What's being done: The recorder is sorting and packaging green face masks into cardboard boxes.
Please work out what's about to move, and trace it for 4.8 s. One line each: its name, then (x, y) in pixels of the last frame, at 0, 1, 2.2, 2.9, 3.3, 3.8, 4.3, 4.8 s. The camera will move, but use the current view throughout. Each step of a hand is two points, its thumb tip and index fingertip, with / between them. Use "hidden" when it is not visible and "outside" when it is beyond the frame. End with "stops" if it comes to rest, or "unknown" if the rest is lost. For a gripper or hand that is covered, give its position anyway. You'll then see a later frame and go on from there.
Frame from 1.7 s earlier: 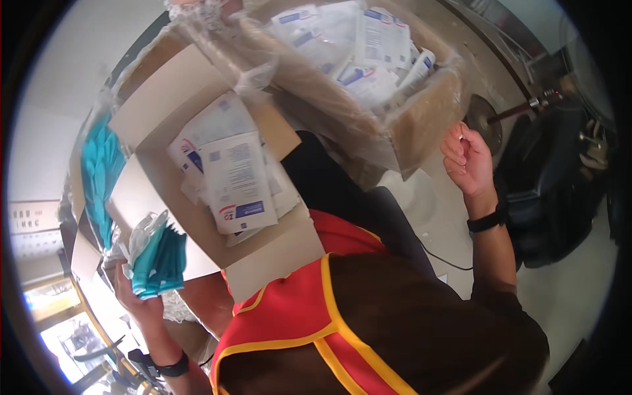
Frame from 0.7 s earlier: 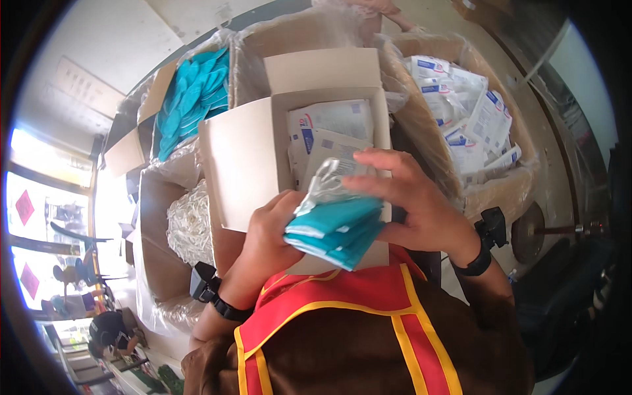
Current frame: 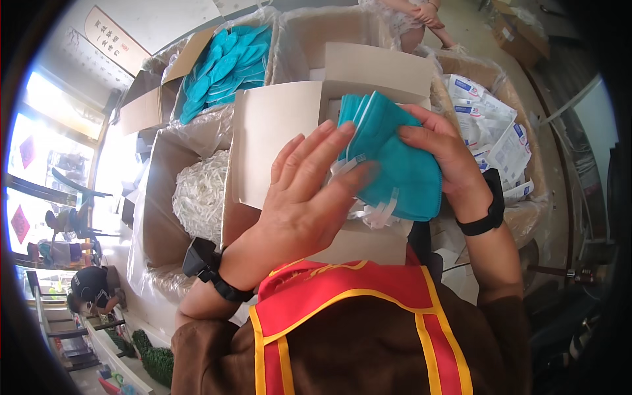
stack of teal face masks: (390, 158) (355, 168) (349, 245) (244, 221) (299, 154) (319, 147) (335, 168) (352, 289)
bunch of white ear loops: (373, 205) (364, 200) (368, 221) (478, 256) (388, 166) (344, 203) (370, 223) (408, 313)
left hand: (340, 202)/(362, 165) (328, 199)/(324, 176) (357, 261)/(350, 239) (223, 262)/(221, 252) (274, 200)/(272, 185) (292, 192)/(289, 175) (315, 207)/(308, 188) (313, 309)/(309, 304)
right hand: (403, 128)/(382, 116) (395, 203)/(380, 209) (370, 247)/(388, 234) (482, 274)/(490, 271) (389, 170)/(375, 168) (344, 219)/(334, 214) (367, 250)/(350, 240) (421, 307)/(434, 303)

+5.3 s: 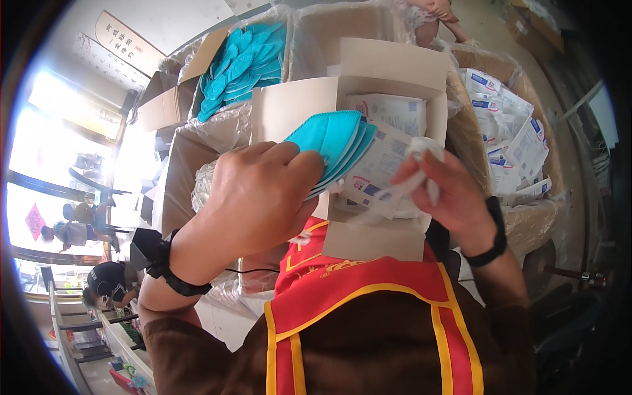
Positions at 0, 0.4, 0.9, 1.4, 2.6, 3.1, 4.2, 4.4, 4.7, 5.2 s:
stack of teal face masks: (328, 146) (345, 127) (366, 217) (294, 237) (368, 172) (333, 156) (319, 277) (290, 248) (335, 169) (347, 180)
bunch of white ear loops: (423, 158) (363, 204) (390, 226) (500, 246) (383, 139) (379, 178) (457, 313) (483, 290) (430, 237) (420, 183)
left hand: (300, 200)/(292, 182) (317, 176)/(314, 156) (342, 254)/(341, 236) (271, 277)/(264, 266) (331, 181)/(359, 162) (302, 175)/(314, 153) (288, 315)/(282, 318) (254, 283)/(244, 283) (313, 206)/(313, 190) (328, 221)/(325, 200)
right hand: (423, 151)/(404, 161) (358, 220)/(352, 226) (400, 235)/(422, 233) (490, 265)/(500, 258) (393, 142)/(370, 137) (376, 185)/(363, 176) (445, 334)/(469, 306) (466, 309)/(489, 289) (421, 269)/(412, 259) (409, 208)/(407, 176)

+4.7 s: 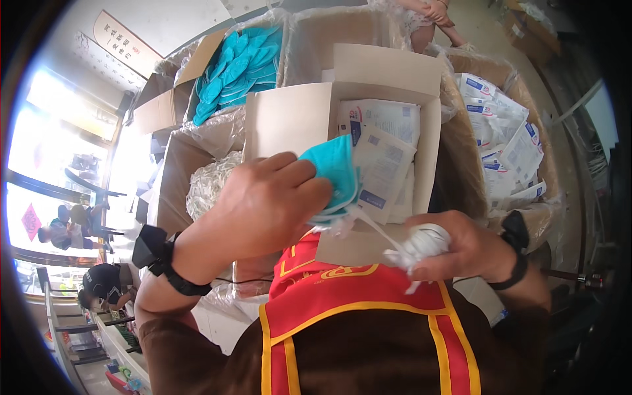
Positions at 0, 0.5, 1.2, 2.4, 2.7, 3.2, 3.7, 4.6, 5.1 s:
stack of teal face masks: (328, 176) (340, 187) (333, 147) (353, 183) (349, 298) (217, 178) (324, 130) (344, 200) (291, 281)
bunch of white ear loops: (423, 245) (413, 191) (367, 204) (394, 196) (428, 335) (496, 206) (382, 164) (373, 198) (471, 305)
left hand: (306, 212)/(306, 197) (321, 228)/(318, 207) (315, 193)/(378, 174) (345, 236)/(346, 208) (318, 334)/(316, 336) (198, 213)/(193, 198) (304, 170)/(307, 163) (337, 230)/(330, 209) (236, 306)/(239, 299)
right hand: (413, 277)/(405, 266) (402, 215)/(400, 184) (379, 188)/(346, 180) (397, 209)/(406, 196) (426, 346)/(441, 323) (488, 210)/(486, 205) (396, 133)/(366, 137) (374, 223)/(388, 204) (479, 299)/(487, 291)

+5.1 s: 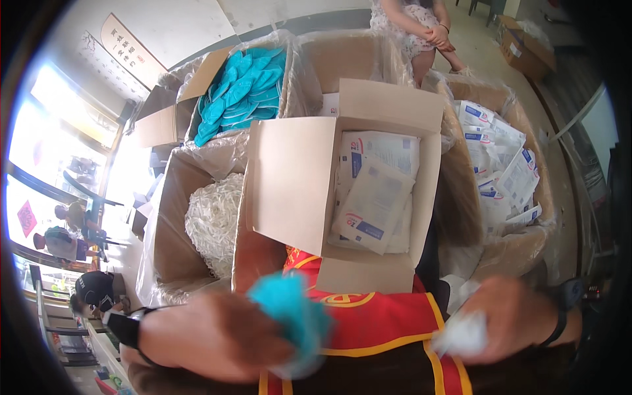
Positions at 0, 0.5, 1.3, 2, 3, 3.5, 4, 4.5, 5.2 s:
stack of teal face masks: (291, 318) (312, 257) hidden hidden hidden hidden hidden hidden hidden
bunch of white ear loops: (461, 334) (433, 262) (408, 241) (334, 233) hidden hidden hidden hidden hidden
left hand: (240, 341)/(243, 336) (302, 257)/(292, 243) (307, 207)/(302, 191) (320, 246)/(330, 214) (246, 218)/(247, 204) (267, 235)/(269, 224) (273, 252)/(275, 242) (283, 268)/(286, 259) (291, 272)/(293, 264)
right hand: (469, 329)/(477, 321) (424, 273)/(424, 274) (399, 238)/(392, 240) (325, 287)/(315, 246) outside outside unknown

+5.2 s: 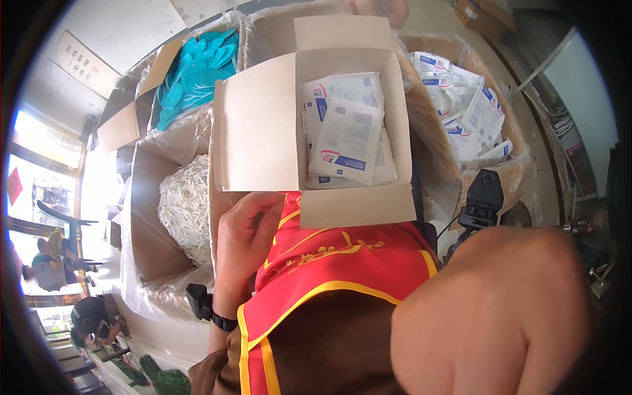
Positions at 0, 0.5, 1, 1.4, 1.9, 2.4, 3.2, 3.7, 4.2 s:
white printed mask packet: (347, 140) (347, 140) (347, 140) (347, 140) (347, 140) (347, 140) (347, 140) (347, 140) (350, 160)
left hand: (276, 209)/(278, 200) (290, 198)/(294, 192) (143, 178)/(112, 132) (72, 177)/(51, 97) (114, 191)/(103, 95) (69, 234)/(52, 133) (56, 292)/(30, 206) unknown

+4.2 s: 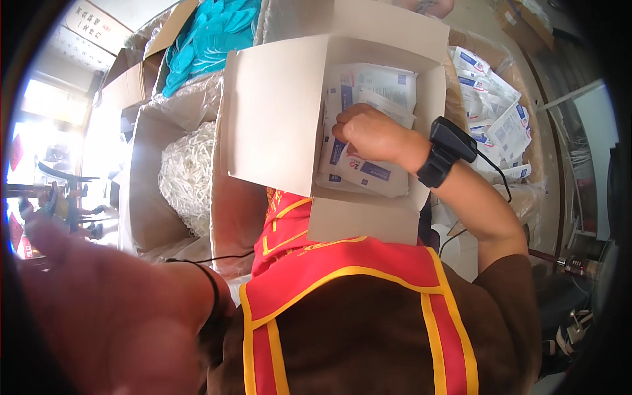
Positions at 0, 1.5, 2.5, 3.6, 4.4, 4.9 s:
white printed mask packet: (367, 158) (349, 180) (396, 157) (384, 154) (387, 198) (402, 208)
single teal face mask: hidden (373, 189) (279, 125) (257, 184) (322, 204) (262, 184)
white printed mask packet: hidden (375, 144) (375, 144) (342, 137) (353, 158) (370, 171)
right hand: (352, 145)/(346, 139) (375, 236)/(392, 220) (381, 109)/(389, 103) (363, 121)/(369, 112) (358, 150)/(368, 143) (399, 177)/(407, 175)

